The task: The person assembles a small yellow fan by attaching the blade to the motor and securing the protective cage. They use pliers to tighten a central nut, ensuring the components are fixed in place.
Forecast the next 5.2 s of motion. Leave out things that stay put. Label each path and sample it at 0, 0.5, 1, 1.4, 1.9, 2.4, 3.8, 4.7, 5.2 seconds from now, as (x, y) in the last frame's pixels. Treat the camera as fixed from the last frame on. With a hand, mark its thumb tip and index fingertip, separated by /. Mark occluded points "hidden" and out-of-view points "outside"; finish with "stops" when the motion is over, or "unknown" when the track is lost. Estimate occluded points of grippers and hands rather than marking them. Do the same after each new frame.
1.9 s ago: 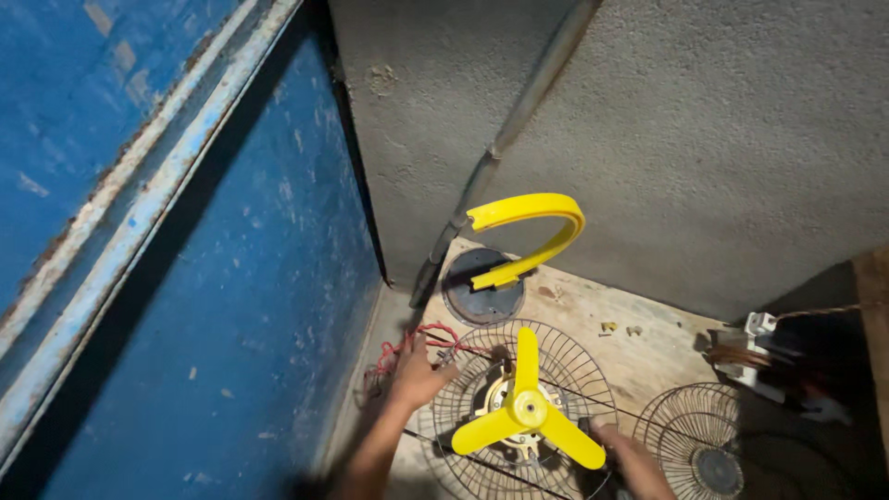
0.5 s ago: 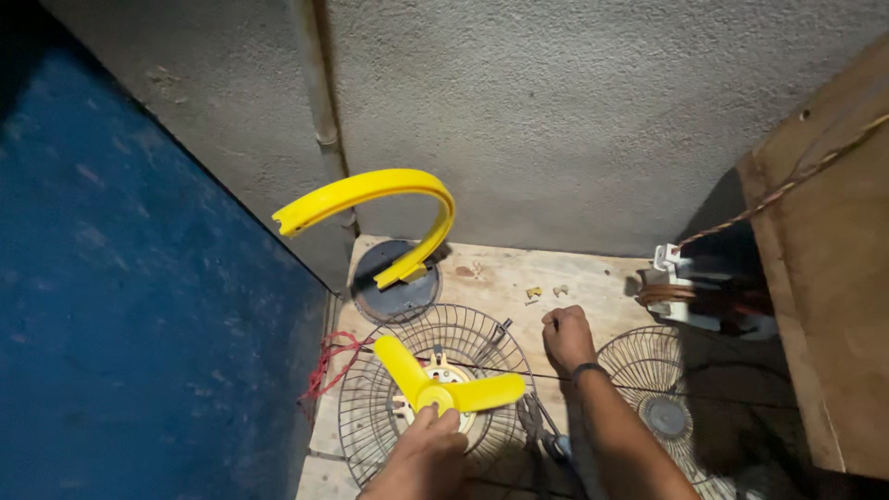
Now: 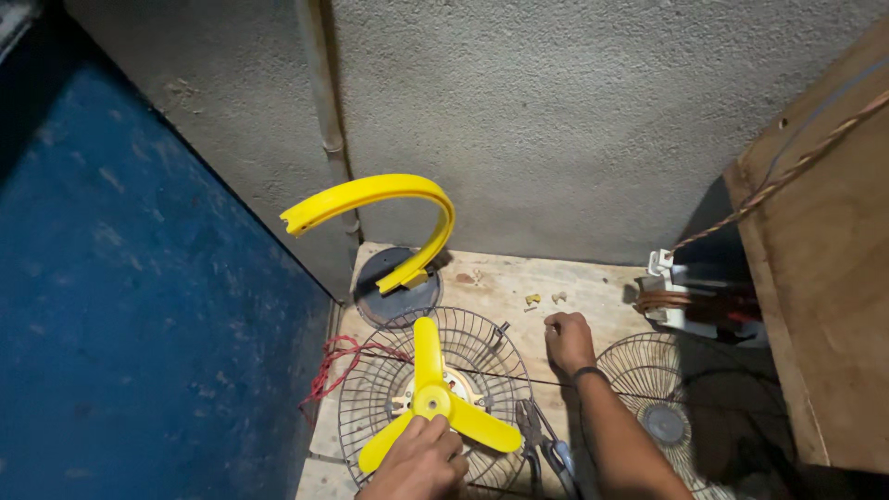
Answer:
yellow three-blade fan propeller: (432, 403) (436, 403) (439, 394) (430, 400) (430, 400) (430, 400) (410, 405) (397, 426) (397, 426)
wire fan cage with motor: (435, 403) (435, 403) (435, 403) (431, 415) (414, 425) stops
grey-handled pliers: (535, 439) (535, 439) (536, 443) (520, 460) (569, 484) (492, 474) (476, 428) (503, 435) (501, 437)
blue-handled screwdriver: (560, 449) (560, 449) (560, 449) (540, 435) (545, 460) (515, 448) hidden hidden hidden
left hand: (456, 479)/(450, 473) (465, 475)/(462, 467) (465, 447)/(476, 437) (397, 456)/(402, 444) (509, 487)/(518, 473) (496, 440)/(513, 447) (445, 400)/(457, 384) (539, 455)/(533, 467) (544, 452)/(557, 458)
right hand: (549, 330)/(550, 320) (553, 329)/(561, 316) outside/(549, 439) (530, 488)/(546, 454) (577, 497)/(568, 475) (501, 460)/(515, 458) (514, 481)/(532, 414) (545, 430)/(541, 401) (514, 452)/(544, 413)

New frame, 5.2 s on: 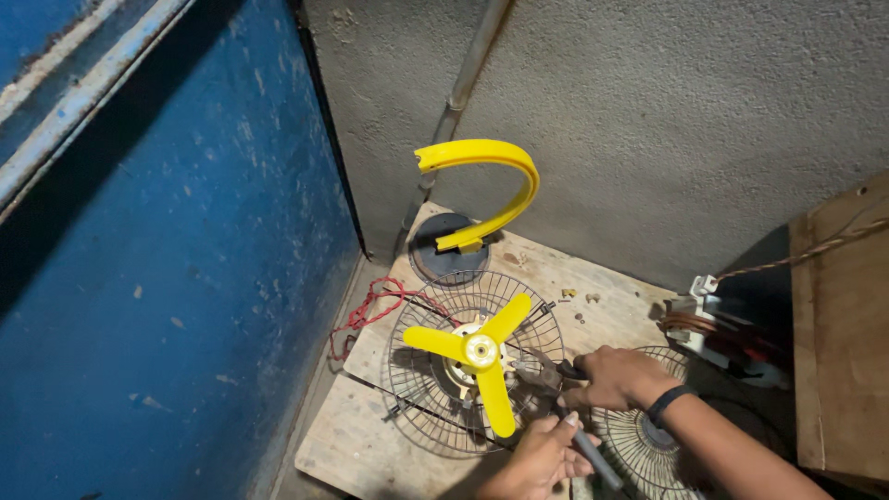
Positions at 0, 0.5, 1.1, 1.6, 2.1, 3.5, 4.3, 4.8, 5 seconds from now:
grey-handled pliers: (560, 387) (559, 383) (560, 382) (559, 380) (558, 379) (559, 375) (563, 363) (556, 349) (544, 349)
left hand: (573, 419)/(583, 428) (575, 409)/(587, 422) (578, 408)/(588, 415) (581, 405)/(590, 409) (578, 396)/(592, 395) (567, 401)/(552, 392) (540, 381)/(548, 341) (509, 375)/(515, 348) (534, 392)/(541, 339)
right hand: (565, 404)/(592, 381) (559, 402)/(580, 375) (564, 395)/(580, 375) (560, 397)/(581, 376) (559, 389)/(582, 370) (549, 382)/(571, 363) (592, 415)/(593, 303) (557, 347)/(567, 317) (550, 355)/(552, 319)

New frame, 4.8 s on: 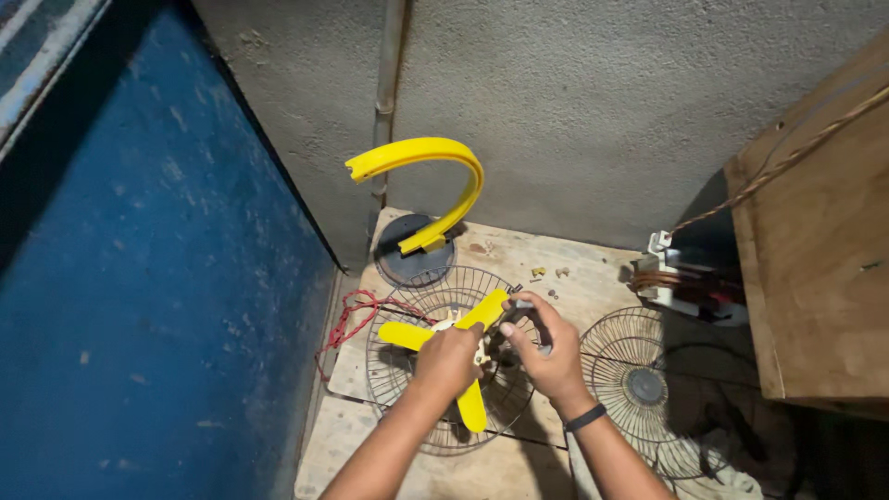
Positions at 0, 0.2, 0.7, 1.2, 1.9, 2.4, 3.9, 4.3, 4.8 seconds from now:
grey-handled pliers: (511, 333) (496, 336) (511, 322) (504, 324) (487, 341) (486, 339) (494, 330) (500, 320) (501, 325)
left hand: (474, 366)/(477, 339) (496, 380)/(495, 327) (502, 362)/(529, 332) (508, 351)/(529, 327) (501, 353)/(499, 329) (497, 372)/(499, 327) (513, 349)/(507, 321) (497, 362)/(519, 314) (495, 358)/(513, 317)
right hand: (507, 332)/(513, 301) (499, 341)/(497, 306) (511, 352)/(486, 318) (460, 332)/(530, 278) (486, 378)/(465, 306) (503, 324)/(476, 323) (475, 355)/(479, 285) (487, 326)/(506, 300) (458, 344)/(509, 280)

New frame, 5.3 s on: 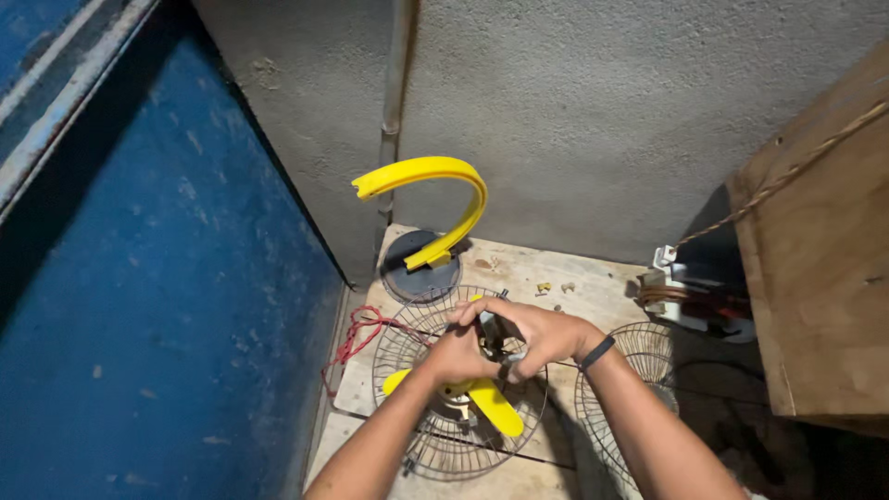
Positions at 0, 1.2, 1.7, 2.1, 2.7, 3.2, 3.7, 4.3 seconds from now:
grey-handled pliers: (496, 343) (505, 340) (496, 340) (502, 335) (509, 342) (498, 343) (503, 325) (498, 324)
left hand: (504, 374)/(501, 326) (521, 367)/(512, 324) (511, 367)/(504, 326) (521, 365)/(508, 333) (513, 370)/(521, 326) (512, 365)/(508, 335) (507, 360)/(514, 316) (519, 346)/(503, 308)
right hand: (515, 379)/(460, 322) (469, 351)/(508, 288) (500, 362)/(457, 309) (490, 350)/(494, 311) (472, 359)/(505, 296) (506, 369)/(463, 320) (491, 345)/(489, 301) (472, 341)/(489, 278)

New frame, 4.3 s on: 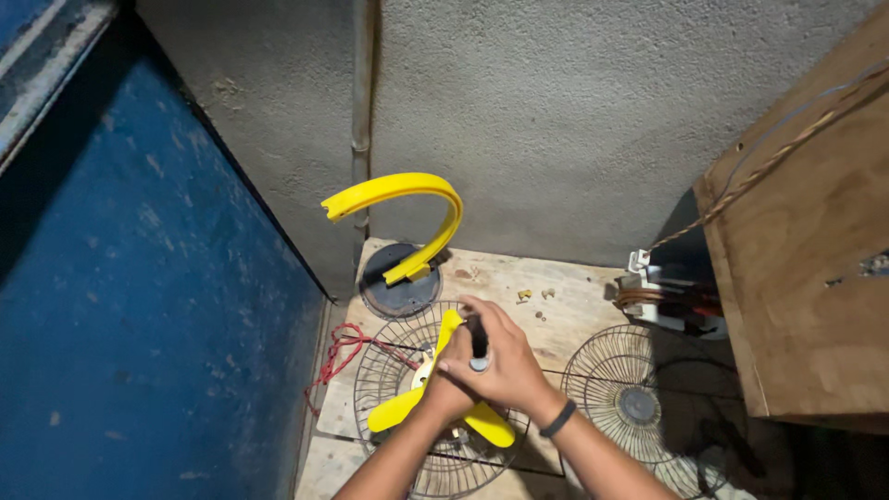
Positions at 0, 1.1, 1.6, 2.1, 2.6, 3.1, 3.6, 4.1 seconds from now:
left hand: (500, 361)/(483, 323) (485, 362)/(479, 343) (490, 366)/(479, 340) (493, 374)/(502, 338) (492, 360)/(501, 330) (491, 356)/(493, 328) stops
right hand: (449, 364)/(464, 298) (458, 364)/(473, 310) (455, 372)/(464, 301) (480, 361)/(459, 332) (539, 303)/(529, 286) (488, 372)/(481, 362) (479, 379)/(476, 374) (481, 383)/(466, 378)

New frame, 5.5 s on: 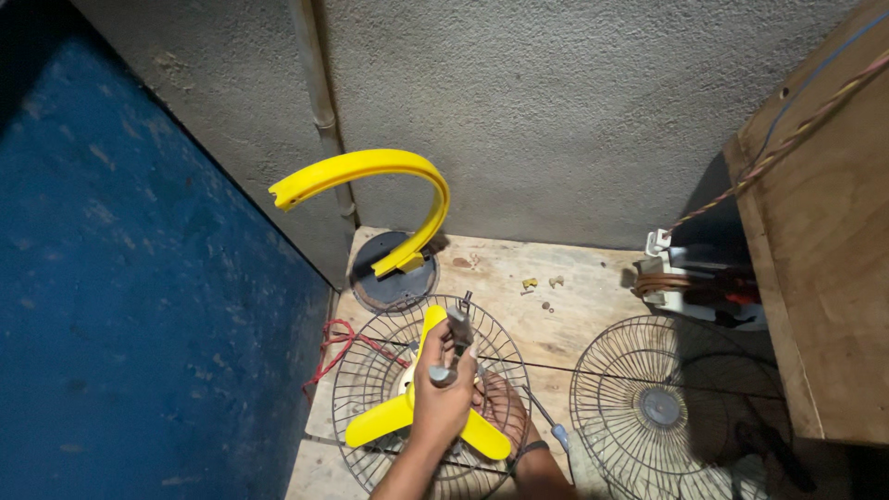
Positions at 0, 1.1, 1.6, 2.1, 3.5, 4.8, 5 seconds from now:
grey-handled pliers: (453, 347) (447, 368) (443, 357) stops
left hand: (475, 350)/(461, 322) (498, 362)/(440, 345) (487, 364)/(439, 341) (485, 361)/(439, 338) (485, 363)/(437, 333) (482, 365)/(441, 335) (482, 364)/(443, 340)

